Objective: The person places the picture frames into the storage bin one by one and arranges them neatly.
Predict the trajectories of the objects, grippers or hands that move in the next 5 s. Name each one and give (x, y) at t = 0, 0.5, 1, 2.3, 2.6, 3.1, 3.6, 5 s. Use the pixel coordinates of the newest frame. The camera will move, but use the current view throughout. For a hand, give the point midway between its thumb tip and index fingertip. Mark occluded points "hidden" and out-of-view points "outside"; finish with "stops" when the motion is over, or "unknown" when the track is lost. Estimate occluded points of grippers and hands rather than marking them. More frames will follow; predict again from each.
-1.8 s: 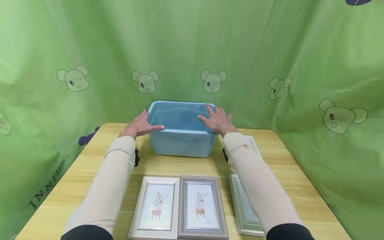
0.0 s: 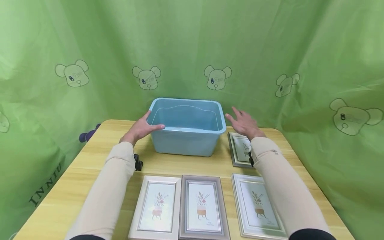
champagne silver picture frame: (244, 149) (244, 149) (244, 149) (244, 149) (244, 149) (244, 149) (235, 143) (233, 138)
right hand: (238, 111) (246, 117) (249, 120) (242, 134) (247, 134) (251, 135) (251, 134) (259, 127)

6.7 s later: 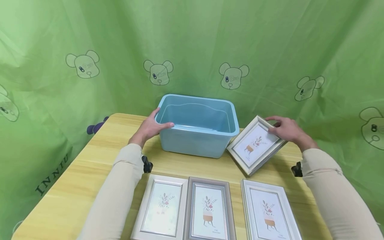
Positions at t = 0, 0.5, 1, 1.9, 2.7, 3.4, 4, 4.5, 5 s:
champagne silver picture frame: (256, 145) (260, 139) (261, 132) (263, 124) (266, 111) (268, 102) (266, 92) (256, 90) (247, 93)
right hand: (274, 124) (278, 119) (280, 113) (285, 106) (293, 97) (301, 88) (300, 78) (290, 75) (278, 77)

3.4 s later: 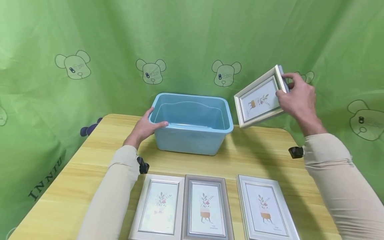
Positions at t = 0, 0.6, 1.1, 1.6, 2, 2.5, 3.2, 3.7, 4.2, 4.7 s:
champagne silver picture frame: (260, 99) (258, 89) (248, 87) (239, 90) (234, 93) (230, 100) (227, 103) (223, 106) (219, 110) (218, 112)
right hand: (291, 84) (290, 74) (280, 71) (269, 74) (261, 77) (255, 81) (248, 86) (241, 91) (237, 99) (235, 102)

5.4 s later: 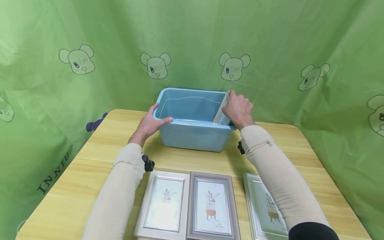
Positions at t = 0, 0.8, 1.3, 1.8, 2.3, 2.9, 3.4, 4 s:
right hand: (239, 101) (239, 106) (241, 105) (242, 102) (242, 108) (246, 113) (248, 120) (252, 134)

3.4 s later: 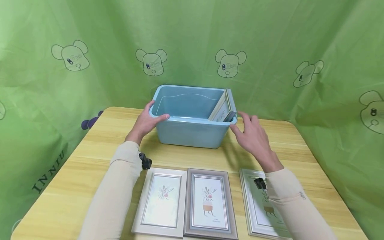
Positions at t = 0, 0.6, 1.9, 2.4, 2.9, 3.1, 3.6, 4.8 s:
white picture frame: (267, 203) (267, 203) (267, 203) (267, 203) (267, 203) (268, 202) (268, 201) (269, 191)
right hand: (244, 117) (248, 130) (253, 164) (253, 168) (257, 172) (258, 172) (260, 171) (268, 158)

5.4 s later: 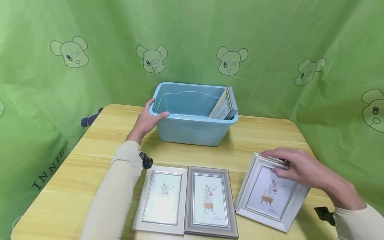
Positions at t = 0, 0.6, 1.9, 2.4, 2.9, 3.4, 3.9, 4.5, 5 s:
white picture frame: (272, 191) (277, 181) (274, 136) (275, 122) (275, 112) (271, 98) (259, 88) (247, 87) (238, 91)
right hand: (274, 162) (282, 160) (310, 119) (325, 107) (327, 99) (320, 83) (302, 73) (284, 73) (269, 76)

